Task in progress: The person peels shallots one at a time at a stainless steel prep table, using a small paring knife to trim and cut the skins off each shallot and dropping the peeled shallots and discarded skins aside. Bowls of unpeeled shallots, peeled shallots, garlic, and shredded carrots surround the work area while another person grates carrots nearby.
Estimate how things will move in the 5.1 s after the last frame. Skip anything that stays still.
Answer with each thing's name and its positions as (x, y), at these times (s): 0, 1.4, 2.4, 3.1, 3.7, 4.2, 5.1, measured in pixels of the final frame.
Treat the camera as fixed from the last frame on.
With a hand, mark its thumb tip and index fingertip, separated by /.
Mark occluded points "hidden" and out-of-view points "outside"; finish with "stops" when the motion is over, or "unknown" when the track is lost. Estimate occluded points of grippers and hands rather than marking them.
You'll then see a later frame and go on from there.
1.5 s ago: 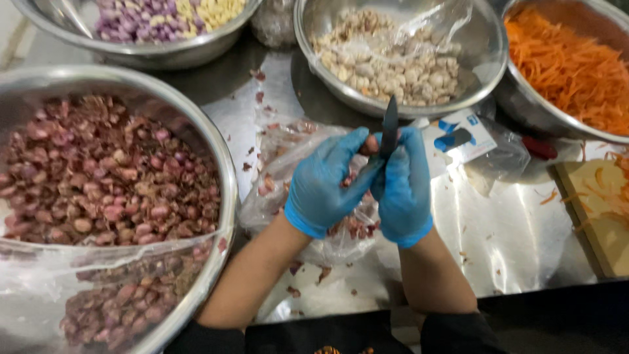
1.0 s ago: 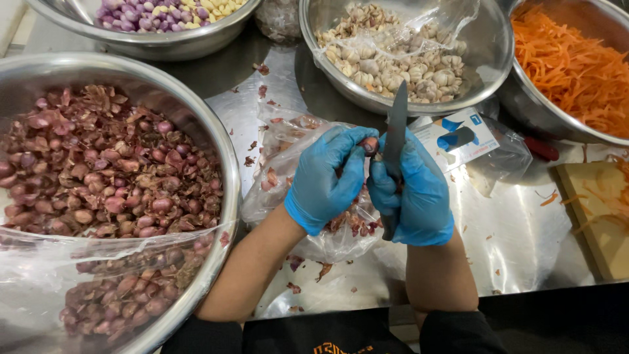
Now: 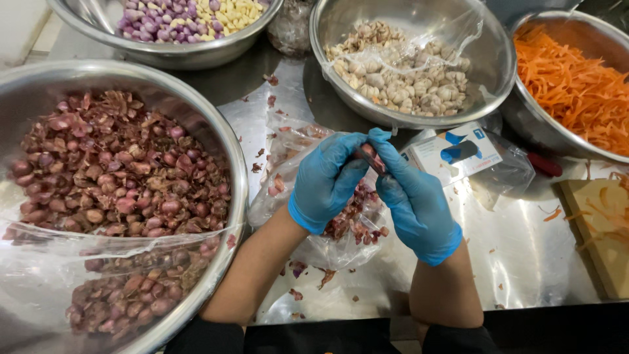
paring knife: (381, 168) (367, 168) (373, 163) (357, 159) (375, 154) (390, 140) (389, 138)
small purple shallot: (366, 151) (355, 150) (352, 149) (344, 143) (354, 135) (359, 140) (352, 127)
left hand: (363, 159)/(368, 140) (339, 137)/(351, 143) (340, 130)/(347, 143) (331, 122)/(337, 136) (358, 143)/(354, 122) (362, 146)/(362, 126) (348, 136)/(350, 120)
right hand: (383, 180)/(379, 140) (383, 182)/(386, 128) (374, 170)/(367, 128) (362, 173)/(354, 128) (375, 166)/(371, 126) (392, 160)/(393, 114) (388, 156)/(393, 109)

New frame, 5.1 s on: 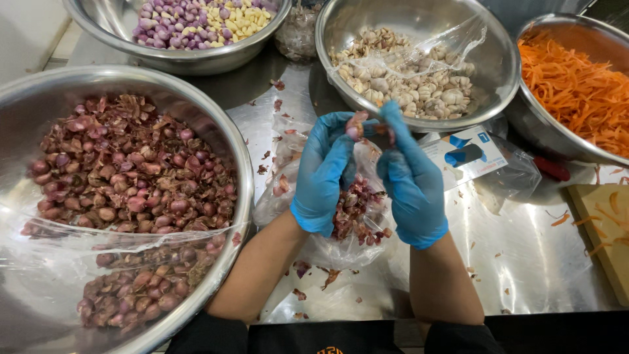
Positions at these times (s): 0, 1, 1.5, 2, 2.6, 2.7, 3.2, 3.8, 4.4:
paring knife: (391, 140) (378, 154) (379, 165) (425, 168) (422, 170) (424, 171) (410, 187) (404, 194) (409, 186)
small purple shallot: (355, 129) (364, 134) (372, 148) (381, 162) (376, 176) (374, 176) (379, 175) (376, 184) (376, 177)
left hand: (351, 138)/(354, 122) (364, 149)/(359, 127) (368, 152)/(377, 131) (374, 161)/(381, 160) (381, 185)/(389, 162) (377, 185)/(390, 164) (380, 182)/(388, 171) (375, 192)/(385, 179) (373, 188)/(387, 170)
right hand: (390, 156)/(395, 111) (382, 165)/(398, 110) (389, 177)/(393, 123) (386, 172)/(393, 131) (380, 184)/(384, 162) (381, 183)/(386, 161) (382, 189)/(381, 158) (381, 193)/(379, 174) (378, 184)/(375, 167)

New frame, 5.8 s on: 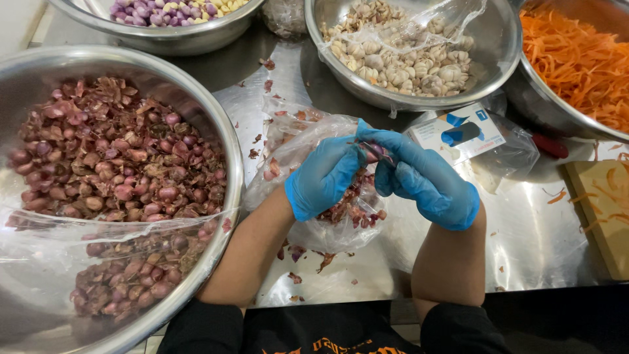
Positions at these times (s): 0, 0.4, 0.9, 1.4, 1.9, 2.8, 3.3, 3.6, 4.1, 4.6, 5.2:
paring knife: (385, 160) (386, 156) (382, 153) (375, 158) (358, 156) (396, 152) (397, 145) (392, 147) (389, 147) (385, 150) (371, 150)
small purple shallot: (371, 152) (370, 150) (366, 147) (366, 147) (352, 143) (359, 125) (363, 125) (361, 127) (348, 123) (346, 124) (340, 126)
left hand: (359, 153)/(382, 154) (360, 150)/(384, 151) (361, 152)/(378, 149) (362, 159)/(373, 136) (356, 157)/(366, 151) (357, 137)/(361, 125) (360, 144)/(359, 124) (352, 122)/(365, 130) (349, 120)/(354, 133) (344, 127)/(349, 116) (342, 123)/(351, 133)
right hand: (404, 170)/(367, 138) (405, 169)/(369, 130) (397, 165)/(364, 128) (383, 163)/(370, 130) (370, 166)/(357, 126) (407, 162)/(394, 121) (407, 156)/(400, 118) (401, 157)/(394, 120) (395, 156)/(390, 117) (388, 158)/(386, 117) (377, 159)/(371, 126)

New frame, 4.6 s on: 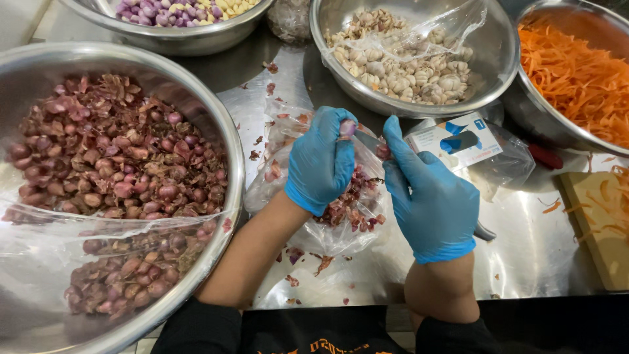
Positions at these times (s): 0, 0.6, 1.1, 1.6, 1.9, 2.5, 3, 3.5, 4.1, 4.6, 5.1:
paring knife: (385, 155) (371, 155) (377, 159) (389, 164) (408, 172) (398, 174) (389, 180) (426, 153) (413, 147) (458, 184) (392, 166)
small purple shallot: (347, 129) (341, 130) (353, 138) (354, 135) (362, 152) (380, 171) (373, 169) (389, 150) (370, 135) (353, 131) (365, 145)
left hand: (345, 132)/(350, 121) (342, 128)/(351, 138) (360, 142)/(356, 143) (350, 132)/(356, 151) (359, 146)/(365, 160) (379, 179)/(400, 168) (374, 182)/(393, 171) (362, 163)/(381, 160) (370, 144)/(375, 128) (351, 129)/(360, 140) (371, 151)/(367, 147)
right hand: (388, 163)/(387, 123) (377, 164)/(372, 131) (384, 174)/(378, 151) (399, 178)/(388, 155) (377, 173)/(379, 130) (382, 179)/(377, 157) (377, 179)/(371, 159) (392, 151)/(385, 142) (382, 141)/(390, 112) (491, 179)/(448, 159) (415, 177)/(408, 126)

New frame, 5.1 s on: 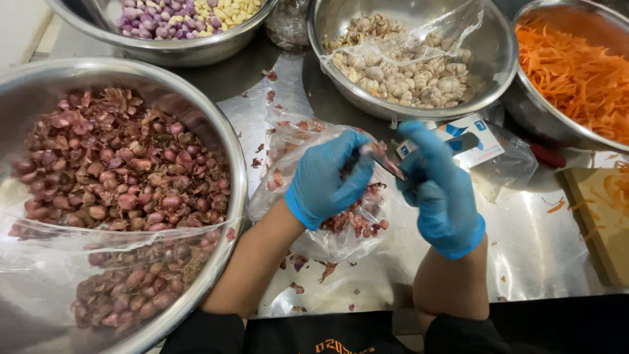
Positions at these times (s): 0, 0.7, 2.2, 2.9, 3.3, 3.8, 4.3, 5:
paring knife: (395, 171) (376, 167) (370, 150) (422, 134) (420, 152) (452, 142) (419, 144) (381, 170)
small purple shallot: (367, 150) (366, 159) (365, 142) (360, 146) (369, 144) (370, 145) (377, 147) (353, 141)
left hand: (373, 157)/(369, 153) (377, 173)/(370, 163) (367, 153)/(367, 145) (358, 143)/(369, 149) (364, 145)/(372, 136) (362, 145)/(377, 143) (369, 151)/(361, 143) (358, 142)/(364, 137)
right hand: (419, 182)/(410, 131) (387, 174)/(381, 146) (381, 164)/(379, 127) (392, 155)/(409, 107) (374, 149)/(381, 143) (407, 140)/(412, 127) (378, 157)/(382, 137) (393, 176)/(397, 118)

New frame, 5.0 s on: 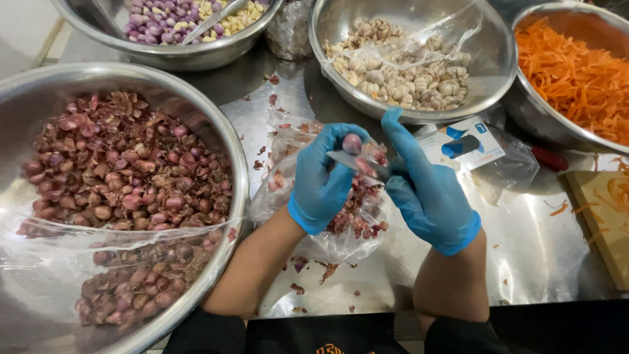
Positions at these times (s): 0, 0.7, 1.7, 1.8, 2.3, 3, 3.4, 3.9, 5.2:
paring knife: (379, 172) (364, 173) (384, 183) (380, 179) (414, 158) (421, 144) (416, 179) hidden (415, 148)
small purple shallot: (352, 144) (358, 155) (374, 168) (372, 169) (377, 166) (387, 166) (386, 191) hidden hidden
left hand: (357, 145)/(363, 139) (360, 160)/(378, 146) (375, 179)/(381, 153) (372, 180)/(381, 158) (381, 179)/(373, 167) (372, 177)/(382, 175) (354, 127)/(371, 128) (351, 125)/(356, 119) (371, 167)/(369, 148)
right hand: (391, 177)/(395, 121) (382, 187)/(368, 152) (402, 193)/(385, 157) (394, 188)/(379, 159) (419, 172)/(425, 111) (391, 164)/(387, 151) (385, 191)/(379, 170) outside (383, 160)/(381, 138)

